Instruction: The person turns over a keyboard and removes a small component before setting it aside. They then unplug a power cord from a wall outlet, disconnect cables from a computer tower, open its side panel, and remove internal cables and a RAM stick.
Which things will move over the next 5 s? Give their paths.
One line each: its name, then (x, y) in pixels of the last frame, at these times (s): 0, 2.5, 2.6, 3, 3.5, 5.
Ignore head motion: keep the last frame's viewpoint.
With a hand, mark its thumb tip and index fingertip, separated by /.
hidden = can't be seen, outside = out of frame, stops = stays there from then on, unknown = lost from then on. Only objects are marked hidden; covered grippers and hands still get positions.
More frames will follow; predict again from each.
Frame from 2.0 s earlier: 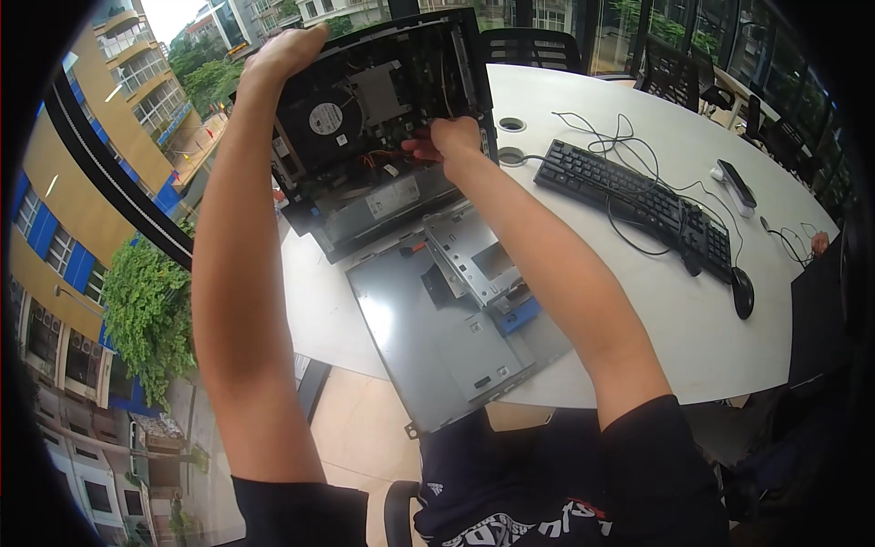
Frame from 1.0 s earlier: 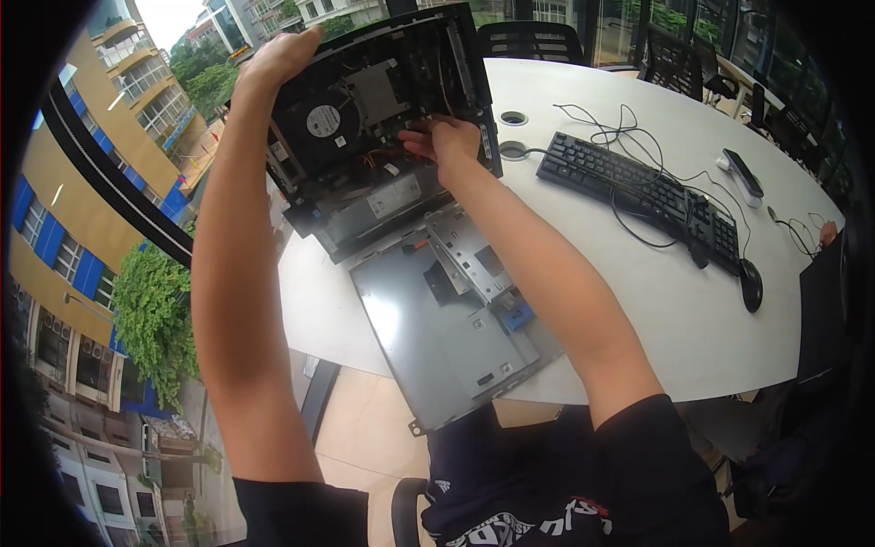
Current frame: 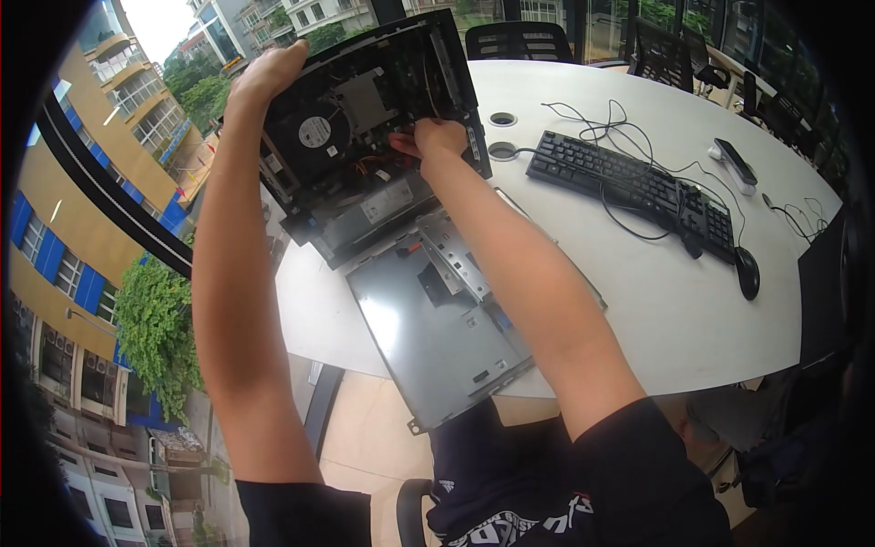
RAM stick: hidden hidden (466, 203) (486, 241) stops

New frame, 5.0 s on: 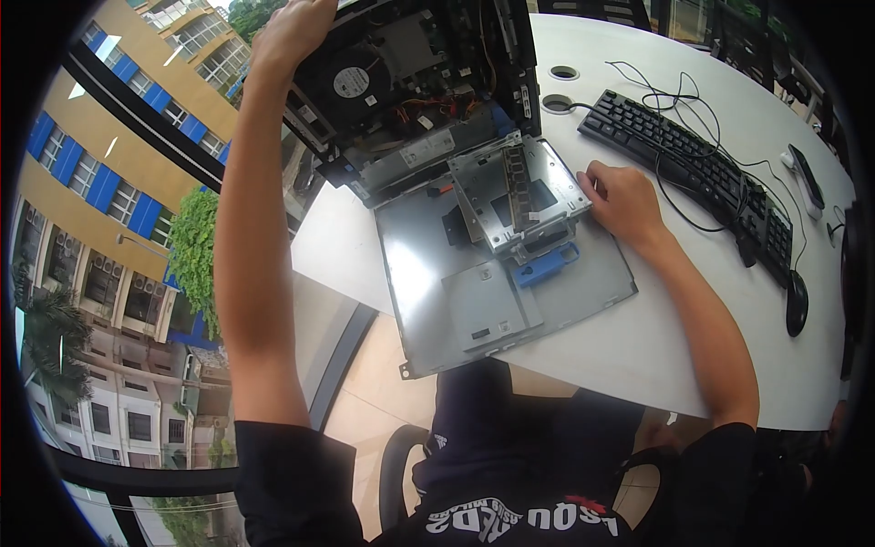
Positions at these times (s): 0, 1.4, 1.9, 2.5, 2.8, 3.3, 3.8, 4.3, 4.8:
left hand: (322, 6)/(315, 5) (375, 113)/(344, 52) (366, 97)/(335, 55) (321, 70)/(315, 57) (314, 60)/(319, 64) (325, 50)/(329, 55) (326, 50)/(331, 55) (292, 108)/(291, 109) (364, 159)/(324, 159)

